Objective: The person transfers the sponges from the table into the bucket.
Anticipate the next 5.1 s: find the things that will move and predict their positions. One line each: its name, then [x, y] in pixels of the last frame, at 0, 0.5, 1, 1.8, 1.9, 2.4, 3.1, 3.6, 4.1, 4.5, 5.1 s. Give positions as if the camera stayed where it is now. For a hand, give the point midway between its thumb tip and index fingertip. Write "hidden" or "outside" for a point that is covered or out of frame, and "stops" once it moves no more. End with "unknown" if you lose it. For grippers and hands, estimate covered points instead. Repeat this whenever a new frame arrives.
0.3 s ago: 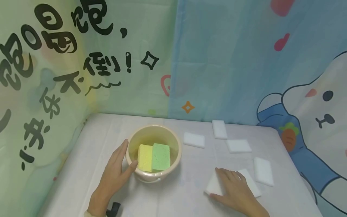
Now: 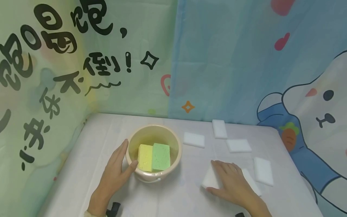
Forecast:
white rectangular sponge: [212, 177] [205, 163] [195, 153] [160, 146] [155, 146] [146, 151] [145, 155] stops
right hand: [218, 170] [211, 157] [202, 147] [168, 141] [164, 142] [156, 147] [160, 143] [182, 142] [207, 149] [226, 156] [246, 167]

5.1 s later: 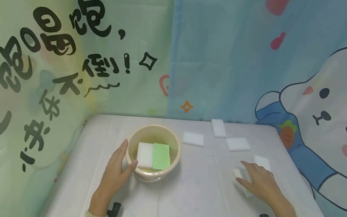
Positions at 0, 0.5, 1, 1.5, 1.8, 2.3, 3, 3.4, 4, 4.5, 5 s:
white rectangular sponge: [242, 181] [243, 180] [242, 178] [237, 173] [231, 168] [218, 155] [191, 137] [175, 133] [156, 137] [153, 143] [156, 147]
right hand: [245, 166] [248, 171] [248, 170] [243, 165] [237, 161] [225, 150] [200, 135] [186, 130] [167, 134] [163, 139] [169, 139]

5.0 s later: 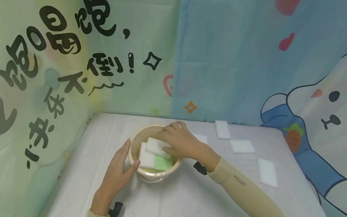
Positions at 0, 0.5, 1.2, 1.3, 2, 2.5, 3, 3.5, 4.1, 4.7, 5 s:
white rectangular sponge: [242, 146] [242, 146] [242, 146] [242, 146] [242, 146] [237, 146] [237, 146] [236, 146] [229, 147] [217, 143] [206, 142]
right hand: [172, 140] [190, 135] [219, 136] [223, 137] [243, 142] [245, 143] [245, 144] [244, 143] [237, 145] [225, 142] [215, 141]

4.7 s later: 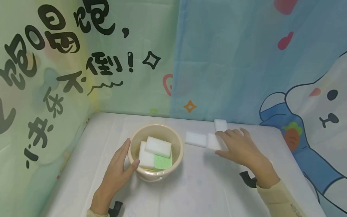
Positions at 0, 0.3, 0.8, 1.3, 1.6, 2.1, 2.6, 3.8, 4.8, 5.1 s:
white rectangular sponge: [216, 142] [205, 140] [181, 139] [156, 149] [152, 154] [152, 159] stops
right hand: [225, 141] [215, 140] [192, 139] [169, 147] [165, 152] [164, 152] [183, 146] [237, 148] [263, 156] [268, 163]

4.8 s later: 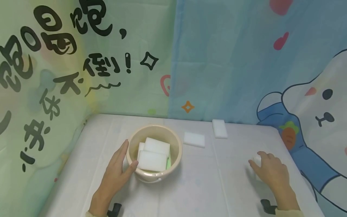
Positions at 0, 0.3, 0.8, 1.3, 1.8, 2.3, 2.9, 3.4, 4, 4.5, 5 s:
white rectangular sponge: [259, 165] [261, 165] [262, 164] [261, 163] [255, 159] [248, 155] [233, 148] [213, 140] [185, 134] [161, 137] [155, 140]
right hand: [261, 155] [266, 162] [267, 166] [267, 163] [263, 159] [256, 153] [242, 148] [223, 139] [198, 133] [175, 134] [165, 137]

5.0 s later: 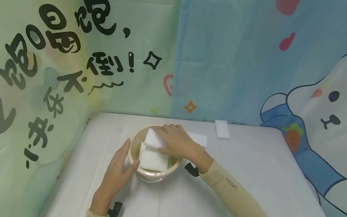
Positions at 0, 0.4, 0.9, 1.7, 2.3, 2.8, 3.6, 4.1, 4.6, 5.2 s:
white rectangular sponge: [198, 139] [198, 139] [198, 139] [198, 139] [193, 139] [195, 139] [201, 138] [196, 139] [175, 146] [153, 155]
right hand: [168, 137] [169, 137] [187, 131] [203, 133] [203, 136] [205, 137] [209, 135] [204, 136] [183, 141] [165, 150]

